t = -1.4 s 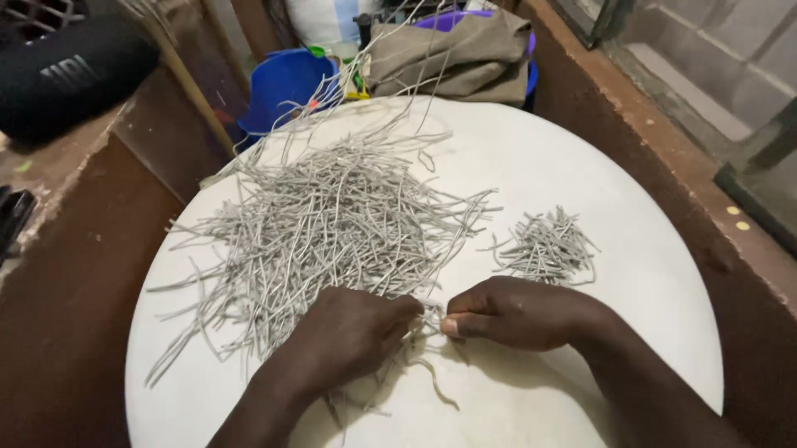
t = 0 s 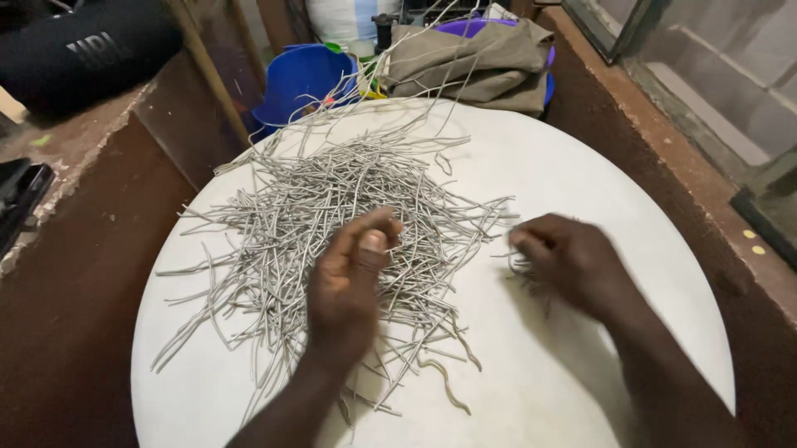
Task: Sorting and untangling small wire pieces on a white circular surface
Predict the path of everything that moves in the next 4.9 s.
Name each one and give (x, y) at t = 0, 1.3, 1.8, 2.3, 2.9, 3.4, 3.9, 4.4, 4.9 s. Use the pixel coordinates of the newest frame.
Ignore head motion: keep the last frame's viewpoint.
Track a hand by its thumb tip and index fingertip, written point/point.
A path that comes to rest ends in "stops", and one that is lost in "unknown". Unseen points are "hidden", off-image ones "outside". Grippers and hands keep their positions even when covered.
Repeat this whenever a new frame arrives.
short grey wire piece: hidden (393, 254) (426, 238) (423, 256) (423, 262) (426, 265) (416, 254) (453, 292) (407, 255)
left hand: (373, 238)/(388, 211) (372, 248)/(386, 236) (404, 264)/(409, 268) (402, 279)/(412, 264) (414, 269)/(409, 269) (408, 268)/(407, 273) (406, 261)/(410, 264) (447, 313)/(436, 317) (401, 257)/(428, 257)
right hand: (516, 243)/(513, 234) (426, 274)/(406, 262) (457, 251)/(435, 233) (460, 254)/(432, 248) (439, 270)/(434, 269) (445, 262)/(433, 287) (428, 264)/(424, 258) (470, 285)/(469, 301) (414, 262)/(407, 255)

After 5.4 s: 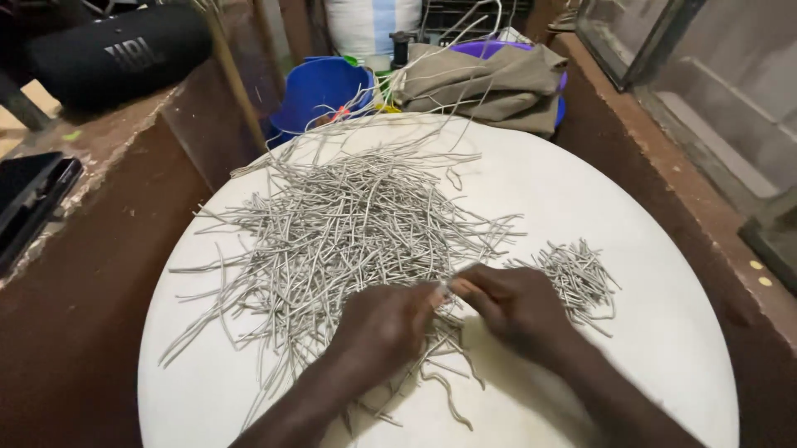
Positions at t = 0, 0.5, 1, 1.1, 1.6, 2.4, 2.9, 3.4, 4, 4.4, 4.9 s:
short grey wire piece: (445, 289) (463, 329) (433, 267) (428, 270) hidden hidden hidden hidden hidden hidden hidden
long grey wire piece: hidden hidden hidden hidden hidden hidden hidden (396, 232) (428, 279) (431, 268) (453, 279)
left hand: (440, 292)/(440, 305) (456, 349)/(432, 355) (424, 269)/(450, 266) (415, 267)/(441, 245) (307, 229)/(313, 233) (317, 269)/(322, 254) (273, 294)/(298, 247) (319, 271)/(351, 242) (399, 291)/(383, 308) (402, 279)/(401, 276) (426, 297)/(426, 278)
right hand: (457, 288)/(449, 289) (475, 318)/(481, 342) (442, 285)/(439, 252) (432, 287)/(431, 252) (562, 244)/(559, 234) (543, 248)/(556, 237) (514, 241)/(512, 233) (449, 259)/(462, 207) (467, 272)/(467, 271) (467, 275)/(462, 271) (486, 277)/(481, 278)

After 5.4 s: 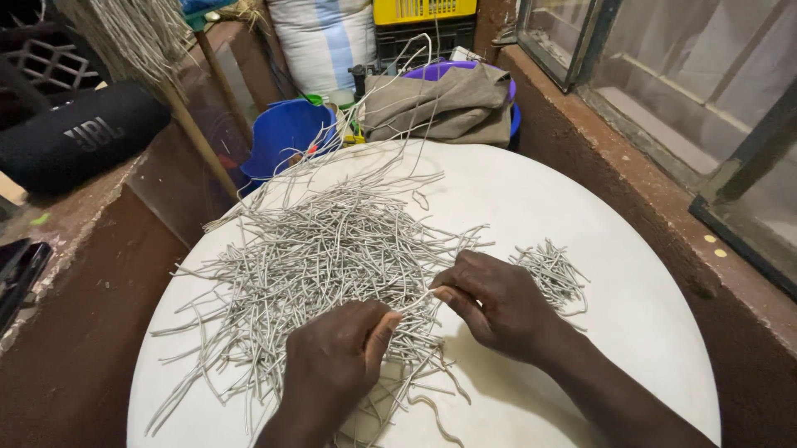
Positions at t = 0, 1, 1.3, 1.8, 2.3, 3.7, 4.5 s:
long grey wire piece: (415, 302) (414, 305) (417, 313) (419, 309) (417, 310) (437, 345) (437, 330)
left hand: (394, 315)/(387, 327) (399, 321)/(411, 309) (397, 325)/(386, 353) (401, 324)/(420, 334) (404, 325)/(413, 342) (401, 368)/(405, 361) (402, 361)/(405, 353)
right hand: (438, 293)/(437, 290) (429, 299)/(432, 294) (425, 305)/(436, 302) (434, 298)/(428, 290) (434, 299)/(427, 291) (449, 338)/(474, 350) (458, 318)/(473, 340)

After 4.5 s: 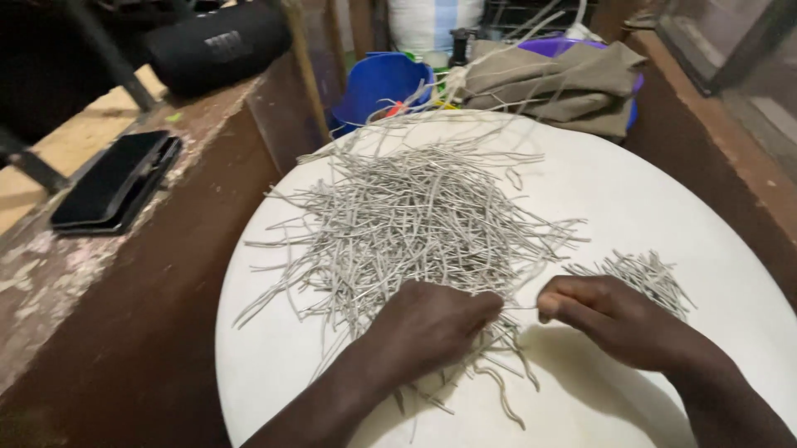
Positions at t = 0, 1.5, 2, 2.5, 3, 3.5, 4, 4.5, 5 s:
long grey wire piece: (518, 307) (515, 291) (519, 316) (505, 304) (495, 295) (485, 290) (493, 278) (507, 316) (494, 277)
left hand: (477, 327)/(481, 320) (506, 304)/(519, 307) (506, 305)/(524, 328) (467, 310)/(500, 277) (481, 312)/(492, 289) (475, 281)/(484, 252) (479, 278)/(495, 279) (486, 329)/(475, 340) (481, 270)/(488, 294)
right hand: (543, 302)/(550, 328) (535, 282)/(521, 308) (533, 322)/(525, 341) (615, 267)/(611, 271) (506, 300)/(512, 312) (501, 295)/(488, 320) (511, 272)/(486, 308) (519, 316)/(552, 340) (514, 277)/(496, 309)

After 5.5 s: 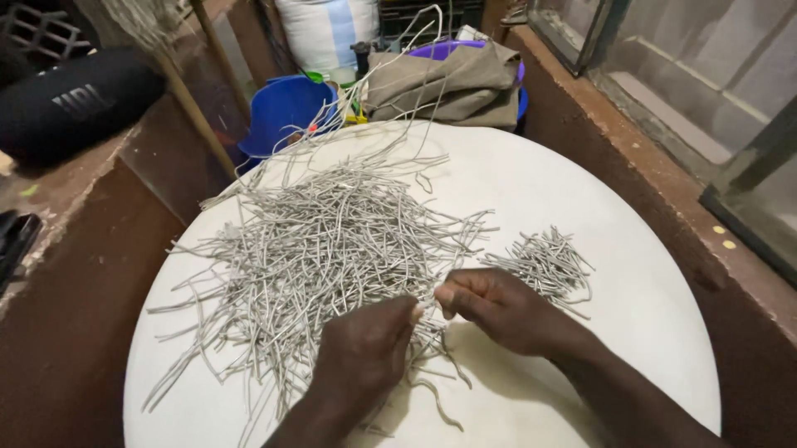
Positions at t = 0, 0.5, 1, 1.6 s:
long grey wire piece: (427, 302) (430, 325) (423, 292) (405, 298)
left hand: (415, 314)/(410, 334) (418, 353)/(400, 357) (405, 317)/(403, 320) (398, 295)/(426, 273)
right hand: (439, 292)/(452, 319) (438, 319)/(461, 335) (437, 286)/(469, 308) (409, 306)/(402, 304)

